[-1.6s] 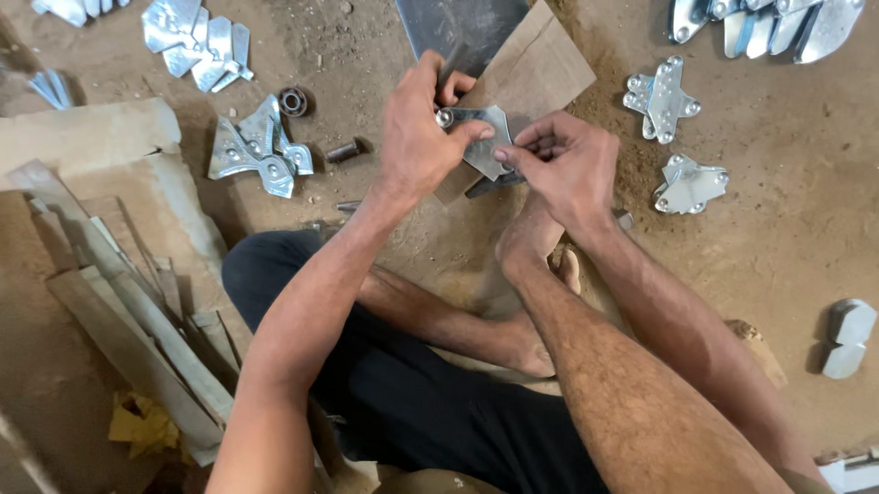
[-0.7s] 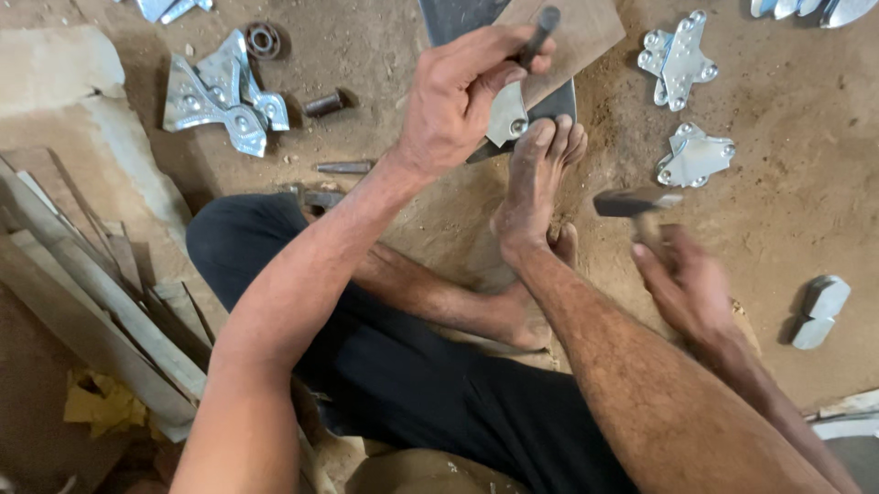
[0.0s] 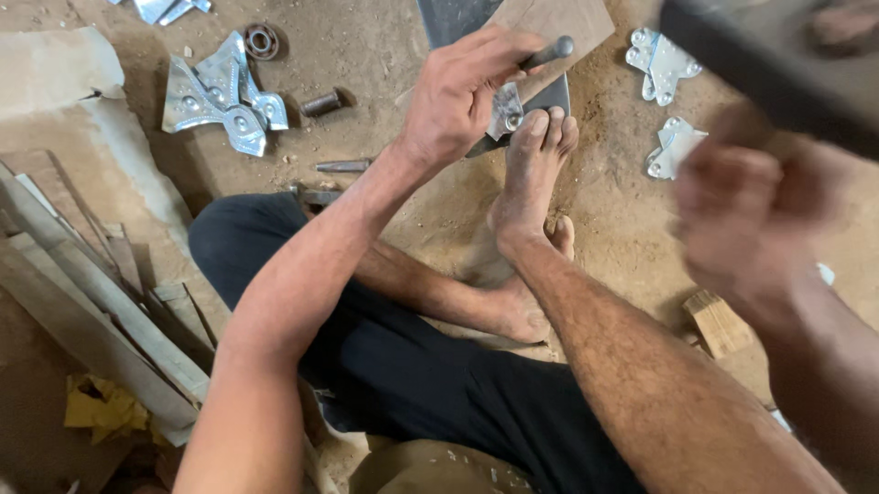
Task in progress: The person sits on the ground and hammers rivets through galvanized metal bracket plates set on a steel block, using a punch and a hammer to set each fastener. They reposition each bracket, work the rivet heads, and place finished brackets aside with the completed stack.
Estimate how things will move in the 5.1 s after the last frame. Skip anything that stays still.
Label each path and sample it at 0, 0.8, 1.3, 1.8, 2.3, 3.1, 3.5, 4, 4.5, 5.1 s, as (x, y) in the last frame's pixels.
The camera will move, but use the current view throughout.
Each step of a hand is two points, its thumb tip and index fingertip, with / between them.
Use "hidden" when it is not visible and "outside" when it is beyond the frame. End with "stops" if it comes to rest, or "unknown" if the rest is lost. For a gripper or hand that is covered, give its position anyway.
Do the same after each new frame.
wooden-handled hammer: (776, 103) (705, 96) (783, 127) (793, 150) (714, 128) (782, 130) (762, 168) (607, 192) (607, 192) (590, 186)
steel rod punch: (544, 56) (563, 81) (570, 95) (578, 103) (580, 107) (581, 107) (518, 54) outside (496, 0) (484, 9)
galvanized riveted bracket plate: (504, 108) (504, 108) (504, 108) (504, 108) (504, 108) (504, 108) (504, 108) (522, 88) (536, 103) (514, 119)
thin plywood board: (540, 34) (540, 34) (540, 34) (540, 34) (540, 34) (540, 34) (540, 34) (540, 34) (583, 82) (556, 104)
left hand: (492, 72)/(536, 41) (510, 94)/(552, 66) (524, 103)/(563, 84) (526, 111)/(568, 91) (528, 117)/(570, 98) (526, 111)/(571, 93) outside (481, 38)/(446, 28) (501, 53)/(483, 28) (486, 17)/(498, 11)
right hand: (706, 152)/(691, 161) (692, 150)/(698, 198) (757, 178)/(716, 221) (771, 189)/(719, 206) (737, 196)/(719, 227) (750, 178)/(714, 213) (715, 188)/(700, 192) (632, 63)/(654, 21) (566, 61)/outside (581, 203)/(603, 180)

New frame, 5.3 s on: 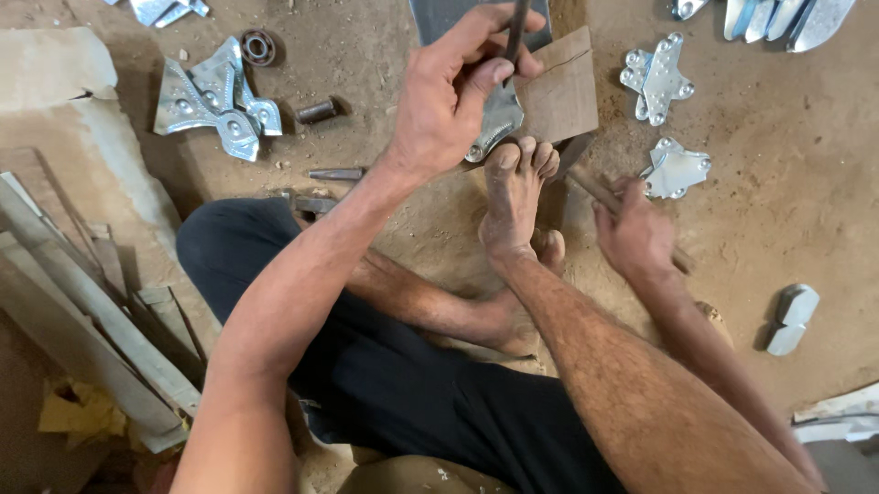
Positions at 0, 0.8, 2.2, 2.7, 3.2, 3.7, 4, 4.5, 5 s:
wooden-handled hammer: (593, 189) (671, 167) (629, 175) (843, 148) (668, 85) (699, 70) (766, 90) (788, 108) (792, 109)
steel rod punch: (516, 30) (479, 18) (525, 55) (546, 62) (549, 58) (559, 65) (562, 69) (565, 77) (567, 82)
left hand: (500, 64)/(525, 22) (486, 42)/(499, 22) (512, 70)/(534, 48) (502, 80)/(542, 52) (496, 80)/(546, 46) (500, 86)/(551, 57) (512, 80)/(554, 55) (513, 90)/(555, 62) (509, 99)/(556, 69)
right hand: (598, 207)/(617, 191) (665, 207)/(642, 218) (632, 220)/(633, 237) (743, 191)/(709, 211) (682, 156)/(682, 195) (704, 145)/(690, 197) (707, 164)/(707, 184) (731, 149)/(697, 210) (727, 163)/(695, 197)

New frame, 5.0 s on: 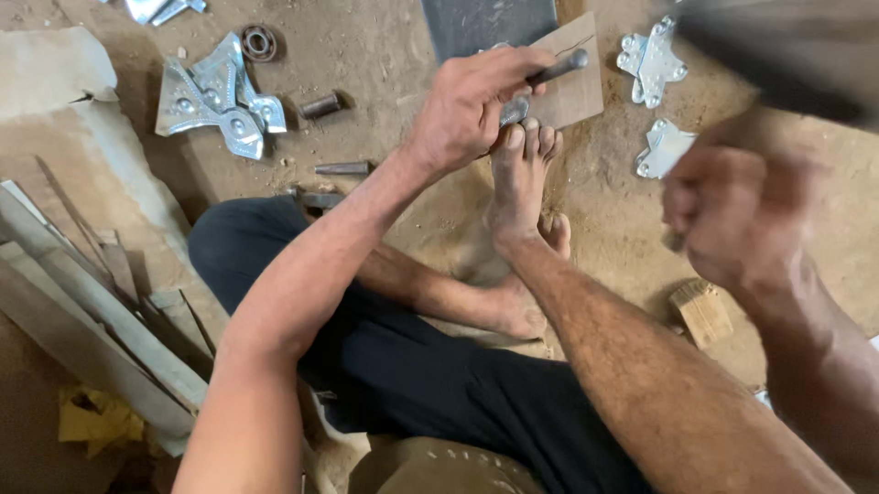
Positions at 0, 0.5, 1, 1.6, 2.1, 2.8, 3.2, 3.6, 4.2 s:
wooden-handled hammer: (776, 89) (774, 100) (763, 102) (643, 130) (639, 62) (685, 83) (714, 77) (616, 174) (596, 188)
steel rod punch: (555, 70) (556, 75) (557, 79) (520, 46) (520, 57) (531, 52) (535, 64) (433, 0) (558, 57)
galvanized riveted bracket plate: (512, 110) (512, 110) (512, 110) (512, 110) (512, 110) (512, 110) (512, 110) (512, 110) (538, 93)
left hand: (497, 90)/(543, 58) (503, 91)/(547, 58) (502, 95)/(542, 64) (499, 60)/(522, 39) (482, 61)/(524, 38) (494, 66)/(527, 43) (491, 76)/(527, 47) (450, 17)/outside (522, 71)/(538, 45)
right hand: (715, 144)/(685, 179) (721, 152)/(680, 190) (726, 153)/(674, 203) (645, 177)/(634, 214) (651, 148)/(646, 179) (693, 180)/(676, 208) (705, 179)/(646, 200) (606, 196)/(607, 209) (588, 197)/(595, 214)

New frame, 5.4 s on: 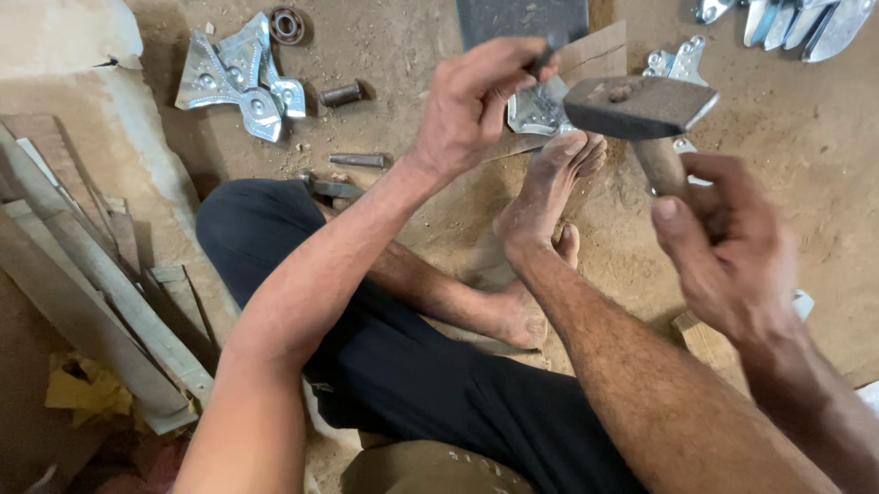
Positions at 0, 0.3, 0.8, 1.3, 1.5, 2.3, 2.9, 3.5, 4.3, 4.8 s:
wooden-handled hammer: (651, 140) (698, 116) (843, 129) (824, 118) (799, 101) (616, 241) stops
steel rod punch: (544, 55) (556, 64) (553, 68) (554, 71) (555, 76) (502, 38) (515, 98) (489, 42) (462, 14) outside
galvanized riveted bracket plate: (538, 108) (538, 108) (538, 108) (538, 108) (538, 108) (543, 114) (697, 85) stops
galvanized riveted bracket plate: (687, 171) (687, 171) (687, 171) (687, 171) (687, 171) (687, 171) (687, 171) (706, 169) (788, 121) (538, 68)
thin plywood board: (577, 69) (577, 69) (577, 69) (577, 69) (577, 69) (577, 69) (577, 69) (599, 47) (625, 29) (617, 11)
left hand: (532, 68)/(555, 50) (525, 73)/(554, 52) (522, 76)/(551, 57) (532, 85)/(554, 75) (537, 85)/(561, 78) (518, 105)/(497, 72) (502, 161)/(506, 93) (501, 130)/(504, 20) (515, 84)/outside (514, 88)/(475, 34)
right hand: (666, 201)/(680, 173) (676, 156)/(679, 101) (760, 202)/(724, 210) (790, 232)/(778, 172) (696, 183)/(696, 170) (584, 134)/(600, 92) (692, 81)/(711, 63) (678, 164)/(726, 128) (741, 152)/(755, 150) (526, 111)/(538, 111)

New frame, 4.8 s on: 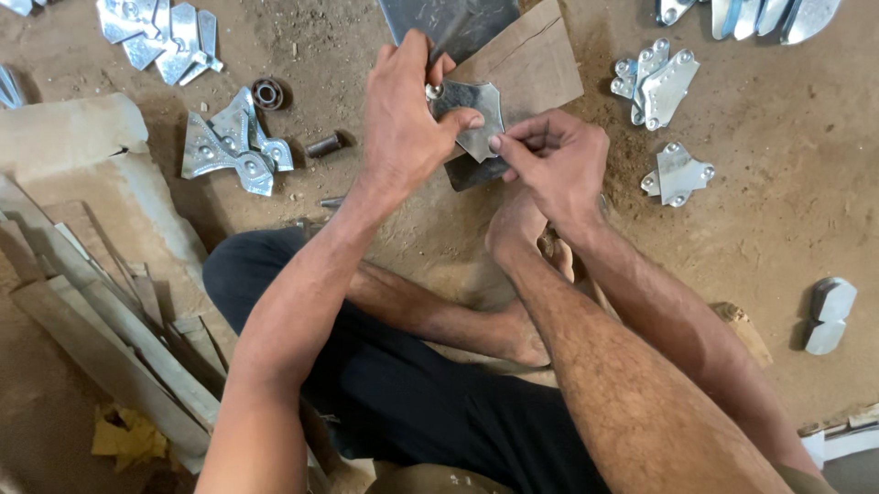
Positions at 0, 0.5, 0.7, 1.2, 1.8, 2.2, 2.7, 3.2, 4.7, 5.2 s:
wooden-handled hammer: (596, 285) (596, 285) (580, 233) (628, 212) (663, 130) (712, 135) (684, 118) (628, 111) (763, 154) (589, 183)
steel rod punch: (445, 41) (438, 46) (497, 54) (529, 89) (541, 90) (543, 91) (544, 97) (538, 104) (547, 122) (394, 29)
galvanized riveted bracket plate: (470, 118) (479, 136) stops
left hand: (482, 120)/(433, 79) (462, 64)/(450, 21) (486, 90)/(511, 73) (490, 103)/(525, 76) (484, 110)/(529, 80) (486, 106)/(529, 75) (487, 110)/(531, 83) (494, 109)/(533, 89) (487, 129)/(528, 110) (450, 73)/(405, 41)
right hand: (498, 139)/(511, 137) (612, 208)/(628, 204) (577, 248)/(594, 240) (636, 230)/(641, 224) (663, 171)/(648, 178) (681, 170)/(672, 193) (678, 152)/(658, 178) (680, 163)/(658, 180) (686, 181)/(666, 221) (601, 206)/(621, 202)

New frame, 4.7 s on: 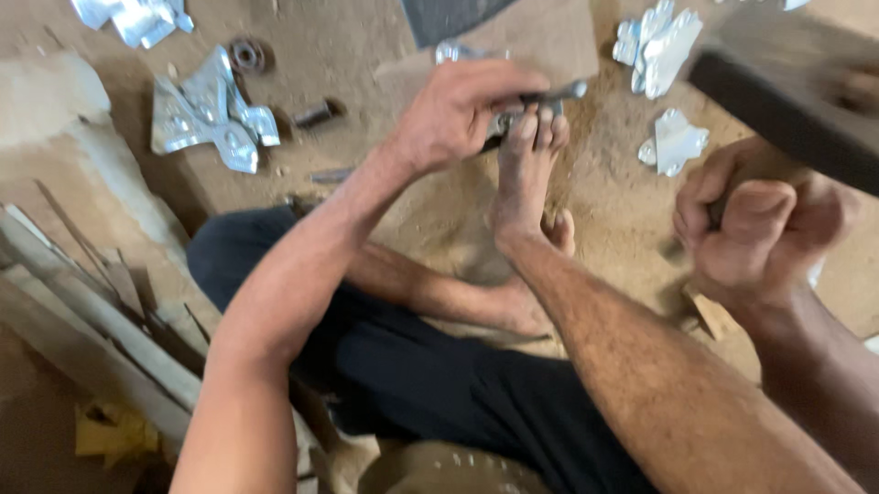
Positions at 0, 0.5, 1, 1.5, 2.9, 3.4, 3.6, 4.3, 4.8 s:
wooden-handled hammer: (797, 130) (585, 157) (585, 195) (585, 195) (591, 178) (588, 176) (587, 176) (606, 172) (630, 168)
steel rod punch: (552, 95) outside outside (475, 2) hidden hidden hidden (472, 17) (493, 19)
galvanized riveted bracket plate: (494, 121) (494, 121) (478, 69) (488, 94) (484, 104) stops
thin plywood board: (519, 48) (519, 48) (537, 43) (538, 70) (510, 90) stops
left hand: (489, 102)/(534, 82) (452, 41)/(405, 5) (478, 6)/outside (488, 73)/(454, 49) unknown
right hand: (697, 156)/(672, 195) (593, 180)/(612, 175) (530, 31)/outside (552, 93)/(572, 36) (589, 189)/(604, 171) (586, 190)/(599, 173) (585, 189)/(597, 171) (610, 200)/(617, 194) (626, 198)/(639, 202)

